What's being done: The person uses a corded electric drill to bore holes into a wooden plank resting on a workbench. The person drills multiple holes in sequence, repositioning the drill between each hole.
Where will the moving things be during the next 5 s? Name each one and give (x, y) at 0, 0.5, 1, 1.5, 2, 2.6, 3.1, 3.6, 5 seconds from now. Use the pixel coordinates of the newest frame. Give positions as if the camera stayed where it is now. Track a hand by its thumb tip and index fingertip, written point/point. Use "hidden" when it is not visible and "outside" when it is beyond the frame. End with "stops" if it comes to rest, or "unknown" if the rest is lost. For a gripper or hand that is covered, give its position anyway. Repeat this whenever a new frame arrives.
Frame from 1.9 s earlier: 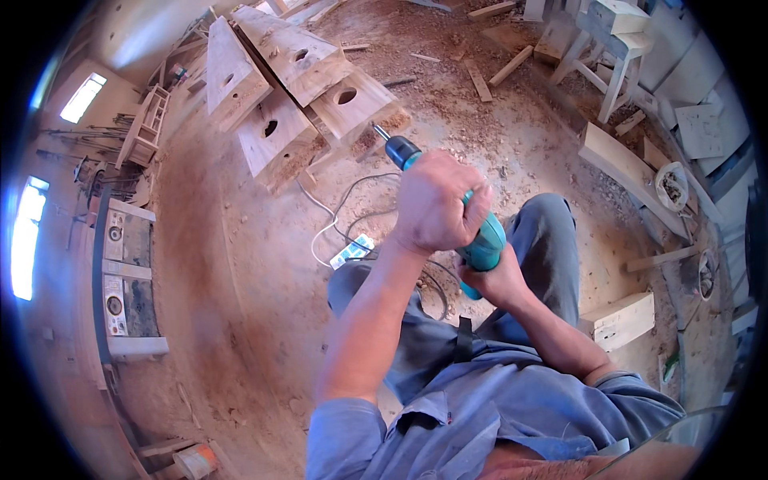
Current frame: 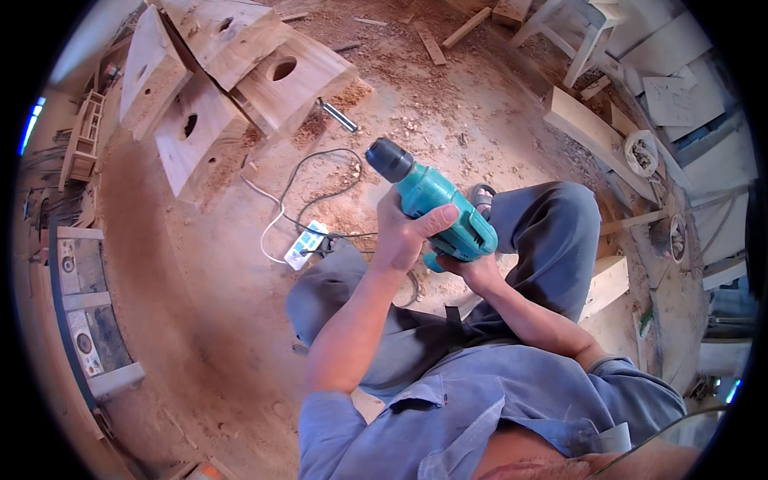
teal corded electric drill: (434, 202) (437, 205) (443, 203) (476, 213) (532, 238) (528, 236) (526, 236) (528, 238) (517, 259)
metal twist drill bit: (338, 115) (338, 115) (338, 115) (338, 115) (345, 117) (347, 123) (371, 138) hidden (546, 248)
left hand: (455, 208)/(442, 186) (466, 220)/(448, 191) (463, 206)/(444, 184) (466, 196)/(469, 176) (318, 105)/(345, 116) (320, 103)/(341, 114) (377, 156)/(391, 158) (391, 128)/(410, 136) (488, 233)/(498, 174)
right hand: (435, 260)/(440, 226) (432, 255)/(437, 229) (434, 263)/(433, 233) (475, 286)/(456, 248) (532, 315)/(510, 271) (526, 311)/(506, 269) (528, 311)/(507, 269) (526, 310)/(507, 268) (526, 324)/(503, 283)

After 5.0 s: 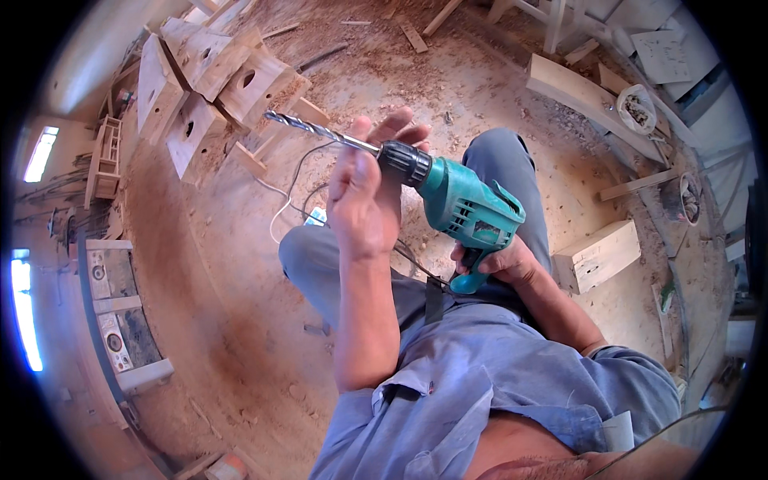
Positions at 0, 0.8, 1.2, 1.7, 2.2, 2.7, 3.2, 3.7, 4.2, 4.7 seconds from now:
teal corded electric drill: (466, 206) (458, 214) (456, 217) (454, 215) (448, 221) (446, 230) (445, 230) (438, 236) (434, 244) (441, 236)
metal twist drill bit: (322, 131) (307, 159) (303, 162) (314, 158) (308, 171) (313, 168) (317, 162) (309, 173) (318, 177) (337, 169)
left hand: (363, 158)/(368, 111) (368, 187)/(360, 133) (294, 161)/(319, 142) (349, 170)/(344, 156) (370, 188)/(348, 135) (389, 166)/(395, 179) (386, 162)/(386, 169) (355, 163)/(358, 160) (366, 172)/(367, 167) (383, 169)/(381, 157)
right hand: (483, 272)/(458, 233) (479, 279)/(451, 229) (477, 282)/(449, 237) (477, 281)/(449, 236) (475, 283)/(449, 245) (481, 290)/(446, 255) (474, 294)/(450, 274) (463, 301)/(441, 272) (455, 307)/(435, 278) (459, 297)/(442, 265)

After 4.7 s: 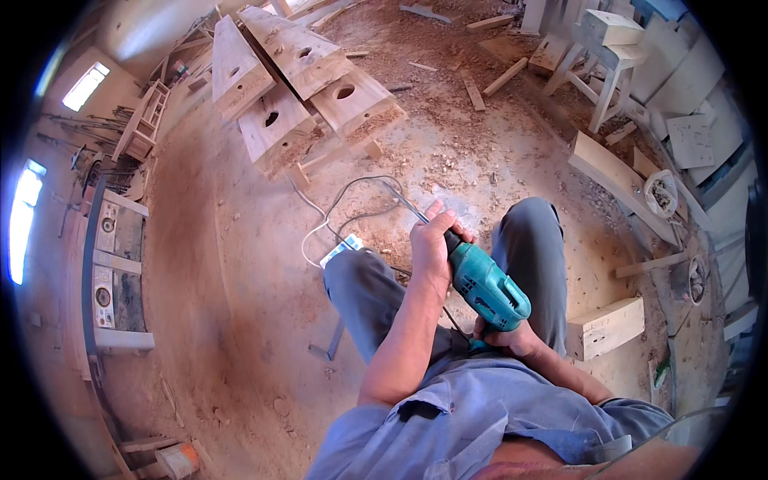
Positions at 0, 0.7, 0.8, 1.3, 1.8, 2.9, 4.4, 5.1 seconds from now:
teal corded electric drill: (485, 284) (475, 235) (474, 235) (465, 232) (458, 225) (425, 196) (433, 198) (442, 198)
metal twist drill bit: (407, 203) (398, 136) (397, 135) (387, 141) (381, 134) (370, 120) (371, 123) (376, 125)
left hand: (450, 213)/(445, 202) (465, 207)/(469, 205) (461, 203)/(467, 203) (449, 203)/(457, 201) (429, 182)/(447, 190) (404, 148)/(419, 161) (405, 144)/(417, 155) (413, 143)/(424, 155)
right hand: (487, 343)/(477, 311) (474, 296)/(469, 269) (470, 294)/(467, 267) (469, 290)/(463, 260) (460, 276)/(458, 256) (433, 253)/(431, 241) (438, 252)/(434, 237) (441, 254)/(441, 243)

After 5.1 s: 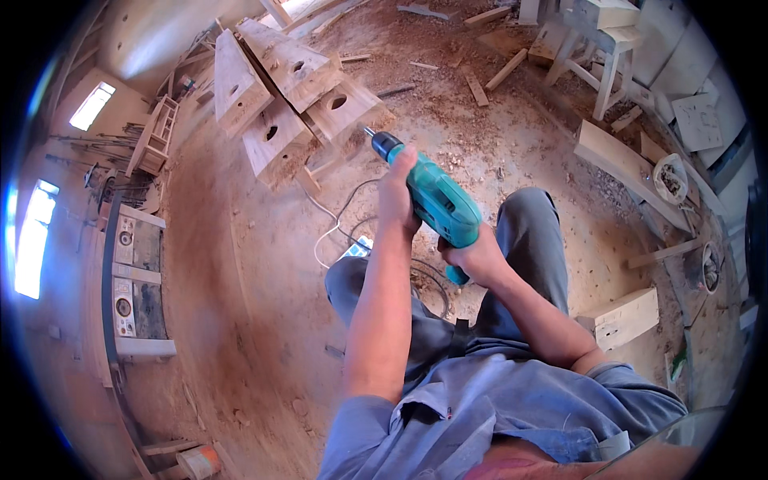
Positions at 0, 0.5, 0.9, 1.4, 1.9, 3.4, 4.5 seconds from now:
teal corded electric drill: (438, 198) (425, 204) (421, 207) (426, 206) (436, 216) (419, 197) (435, 196)
right hand: (441, 253)/(440, 242) (426, 255)/(426, 248) (426, 259)/(426, 251) (431, 261)/(429, 253) (436, 263)/(436, 253) (421, 256)/(422, 249) (439, 255)/(436, 247)

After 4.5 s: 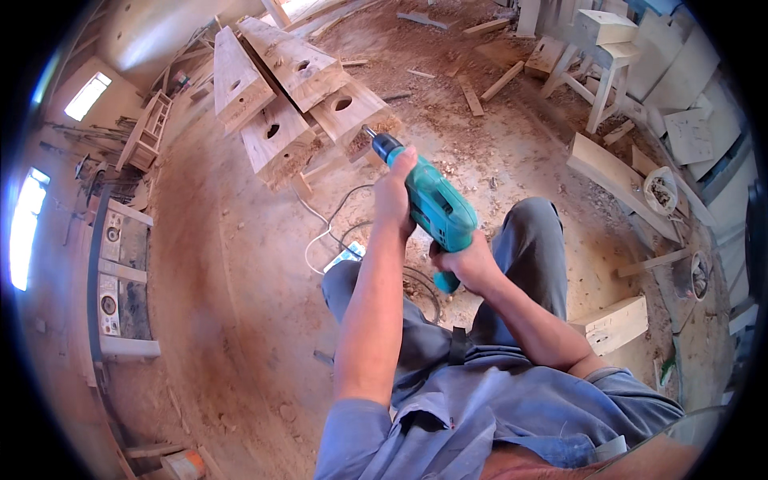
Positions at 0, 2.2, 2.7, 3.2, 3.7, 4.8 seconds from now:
teal corded electric drill: (436, 202) (524, 230) (484, 237) (466, 226) (453, 233) (432, 201)
metal twist drill bit: (368, 132) (459, 125) (401, 144) (383, 143) (380, 145) (368, 130)
left hand: (408, 151)/(418, 163) (341, 243)/(320, 233) (465, 191)/(474, 197) (440, 180)/(452, 188) (419, 184)/(436, 189) (406, 161)/(422, 169)
right hand: (438, 260)/(436, 252) (521, 292)/(510, 249) (485, 297)/(475, 259) (472, 289)/(464, 268) (451, 287)/(448, 271) (438, 266)/(435, 251)

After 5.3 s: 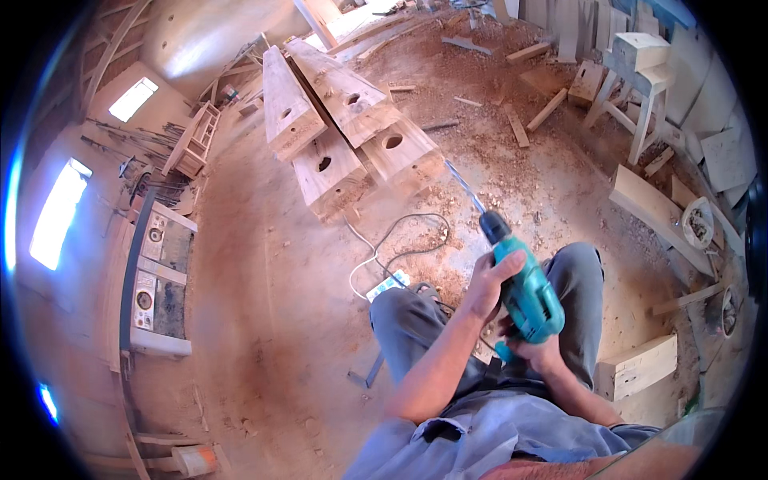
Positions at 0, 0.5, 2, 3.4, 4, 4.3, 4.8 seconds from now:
teal corded electric drill: (526, 286) (571, 228) (512, 278) (507, 263) (512, 267) (500, 268) (494, 269)
metal twist drill bit: (464, 185) (515, 127) (431, 178) (441, 147) (440, 159) (425, 172) (419, 176)
thick wooden plank with holes: (341, 88) (346, 83) (355, 105) stops
left hand: (519, 255)/(524, 252) (360, 105)/(351, 102) (483, 242)/(504, 241) (456, 192)/(497, 199) (464, 198)/(494, 206) (450, 207)/(480, 213) (444, 212)/(474, 216)
right hand: (508, 345)/(510, 309) (563, 284)/(553, 246) (506, 340)/(503, 310) (492, 329)/(496, 291) (499, 333)/(498, 303) (495, 333)/(491, 306) (489, 333)/(483, 308)

